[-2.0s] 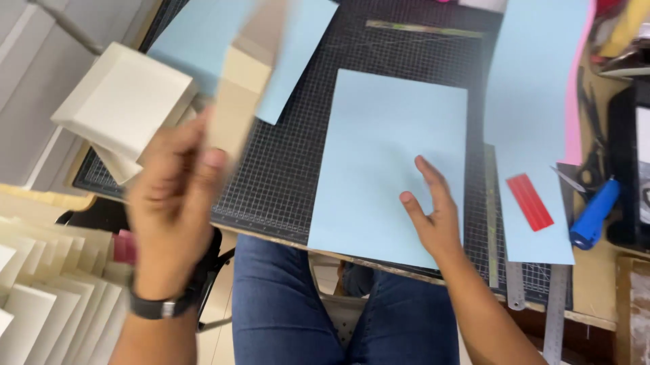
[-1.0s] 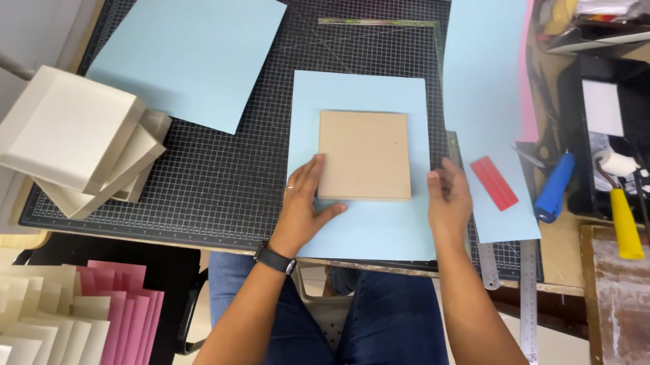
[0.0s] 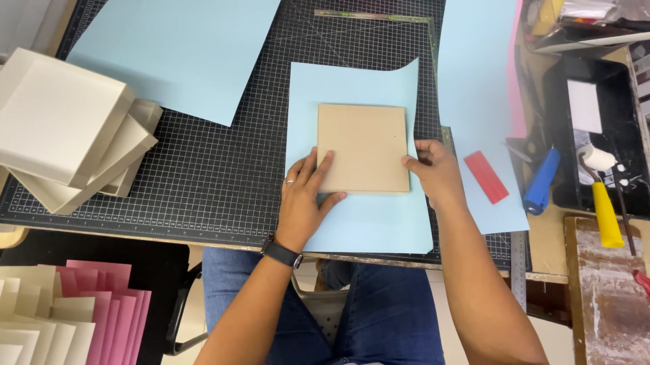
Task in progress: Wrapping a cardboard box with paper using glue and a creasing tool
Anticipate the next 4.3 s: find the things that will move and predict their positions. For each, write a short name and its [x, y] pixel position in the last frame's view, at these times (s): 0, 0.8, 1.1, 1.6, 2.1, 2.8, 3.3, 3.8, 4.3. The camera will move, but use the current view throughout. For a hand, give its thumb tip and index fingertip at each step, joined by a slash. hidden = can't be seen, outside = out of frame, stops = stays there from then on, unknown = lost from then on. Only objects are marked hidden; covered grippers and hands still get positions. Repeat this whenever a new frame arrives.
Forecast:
yellow-handled glue roller: [600, 193] [600, 193] [600, 193] [621, 179] [642, 180] outside outside outside outside
left hand: [344, 195]/[331, 153] [311, 179]/[286, 158] [354, 199]/[336, 146] [348, 196]/[343, 160] stops
right hand: [400, 159]/[408, 146] [367, 173]/[371, 150] [367, 174]/[373, 151] [575, 196]/[614, 185] [639, 197]/[633, 184] [649, 144]/[643, 138] [648, 175]/[641, 180] [639, 142]/[639, 141] outside/[645, 174]

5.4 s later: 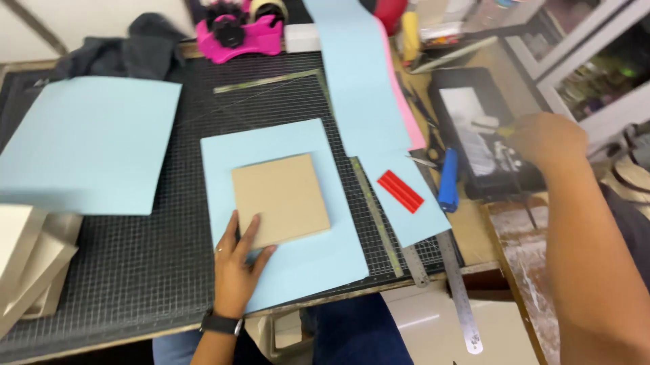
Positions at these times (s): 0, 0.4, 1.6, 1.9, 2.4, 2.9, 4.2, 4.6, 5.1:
shallow brown cardboard box: [281, 201] [276, 204] [269, 205] [268, 207] [266, 206] [265, 207] [257, 211] [261, 208] [264, 207]
yellow-handled glue roller: [504, 132] [309, 190] [305, 192] [304, 230] [273, 183] [272, 224] [233, 192] [285, 229] [283, 226]
left hand: [271, 249]/[256, 220] [271, 249]/[254, 219] [270, 250]/[232, 215] [270, 250]/[228, 215] [268, 249]/[225, 215] [265, 251]/[219, 216] [256, 255]/[192, 224] [260, 256]/[196, 225] [261, 270]/[202, 220]
right hand: [502, 136]/[512, 125] [324, 204]/[315, 191] [315, 201]/[316, 192] [315, 241]/[314, 231] [283, 192]/[282, 182] [278, 233]/[283, 225] [241, 199]/[249, 196] [306, 236]/[291, 223] [311, 225]/[291, 222]

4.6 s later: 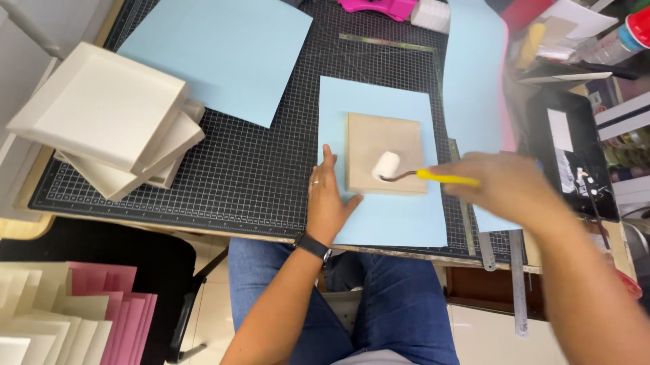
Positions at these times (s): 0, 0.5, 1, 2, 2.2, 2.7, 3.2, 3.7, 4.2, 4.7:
yellow-handled glue roller: [424, 174] [409, 174] [398, 177] [439, 182] [479, 189] [440, 158] [437, 138] [410, 110] [395, 108] [402, 106]
left hand: [360, 198]/[323, 149] [361, 210]/[327, 147] [364, 211]/[329, 145] [364, 209]/[333, 148] [363, 209]/[334, 148] [366, 205]/[336, 149] [366, 202]/[337, 150] [364, 199]/[337, 151] stops
right hand: [448, 185]/[429, 172] [439, 180]/[418, 172] [423, 181]/[405, 174] [465, 188]/[443, 180] [507, 199]/[490, 188] [444, 173]/[439, 160] [447, 150]/[444, 136] [430, 115]/[416, 104] [412, 115]/[401, 102] [422, 111]/[408, 101]

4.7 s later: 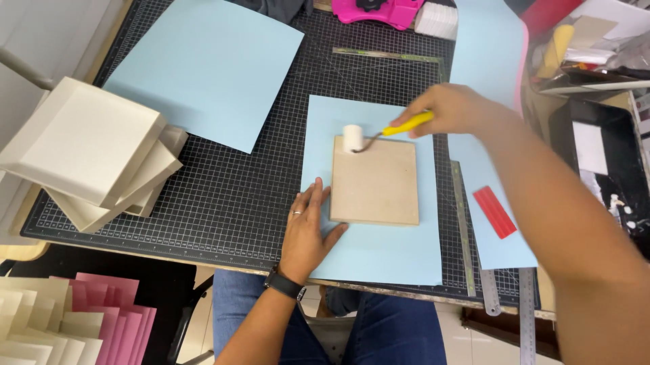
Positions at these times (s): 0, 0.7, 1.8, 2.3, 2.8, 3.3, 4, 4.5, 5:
shallow brown cardboard box: [375, 180] [375, 180] [369, 183] [365, 182] stops
yellow-handled glue roller: [389, 131] [461, 138] [406, 163] [383, 187] [364, 221] [353, 197] [344, 214] [347, 231] [360, 235]
right hand: [410, 136]/[396, 125] [484, 149]/[472, 136] [410, 179]/[411, 166] [385, 205]/[390, 194] [370, 240]/[371, 226] [356, 210]/[362, 199] [351, 231]/[358, 229] [353, 250]/[359, 238] [375, 252]/[373, 239]

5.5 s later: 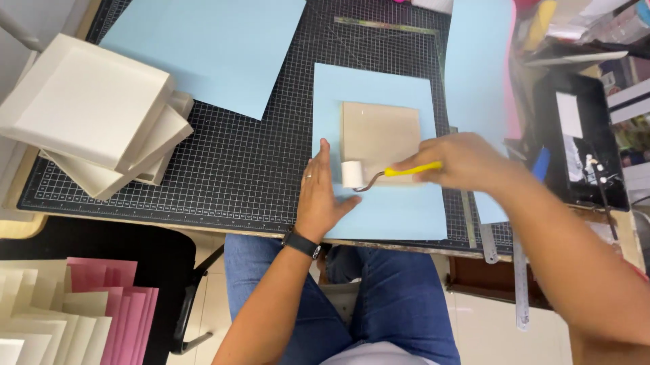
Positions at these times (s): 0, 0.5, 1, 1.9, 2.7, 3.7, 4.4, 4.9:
yellow-handled glue roller: [390, 172] [445, 173] [476, 186] [434, 142] [424, 181] [370, 127] [365, 164] [390, 181]
right hand: [418, 178]/[392, 170] [469, 182]/[453, 178] [499, 199]/[485, 185] [439, 154]/[438, 144] [437, 195]/[427, 182] [373, 143]/[376, 131] [370, 178]/[373, 165] [414, 196]/[398, 182]

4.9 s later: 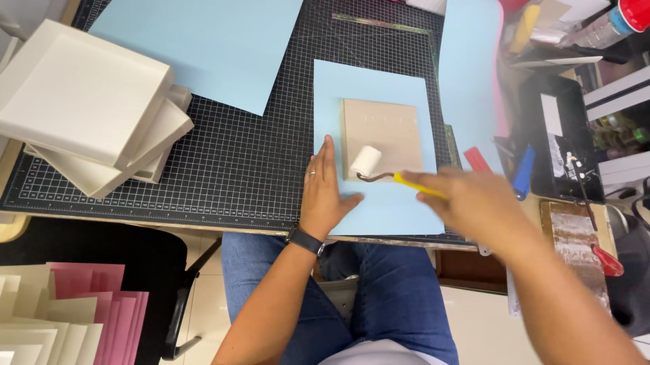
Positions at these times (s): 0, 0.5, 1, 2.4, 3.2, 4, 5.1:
shallow brown cardboard box: [381, 141] [385, 139] [387, 138] [389, 138] [390, 139] [411, 145] [427, 136]
yellow-handled glue roller: [399, 177] [487, 164] [401, 101] [481, 94] [469, 125] [618, 146] [606, 188]
left hand: [361, 198]/[327, 137] [364, 195]/[328, 138] [368, 193]/[333, 138] [367, 195]/[332, 137] [366, 194]/[332, 136] [371, 194]/[341, 138] [370, 154]/[363, 127]
right hand: [423, 192]/[406, 178] [514, 176]/[495, 161] [413, 111]/[396, 100] [486, 104]/[476, 91] [477, 134]/[463, 124] [605, 163]/[608, 147] [452, 151]/[465, 134]

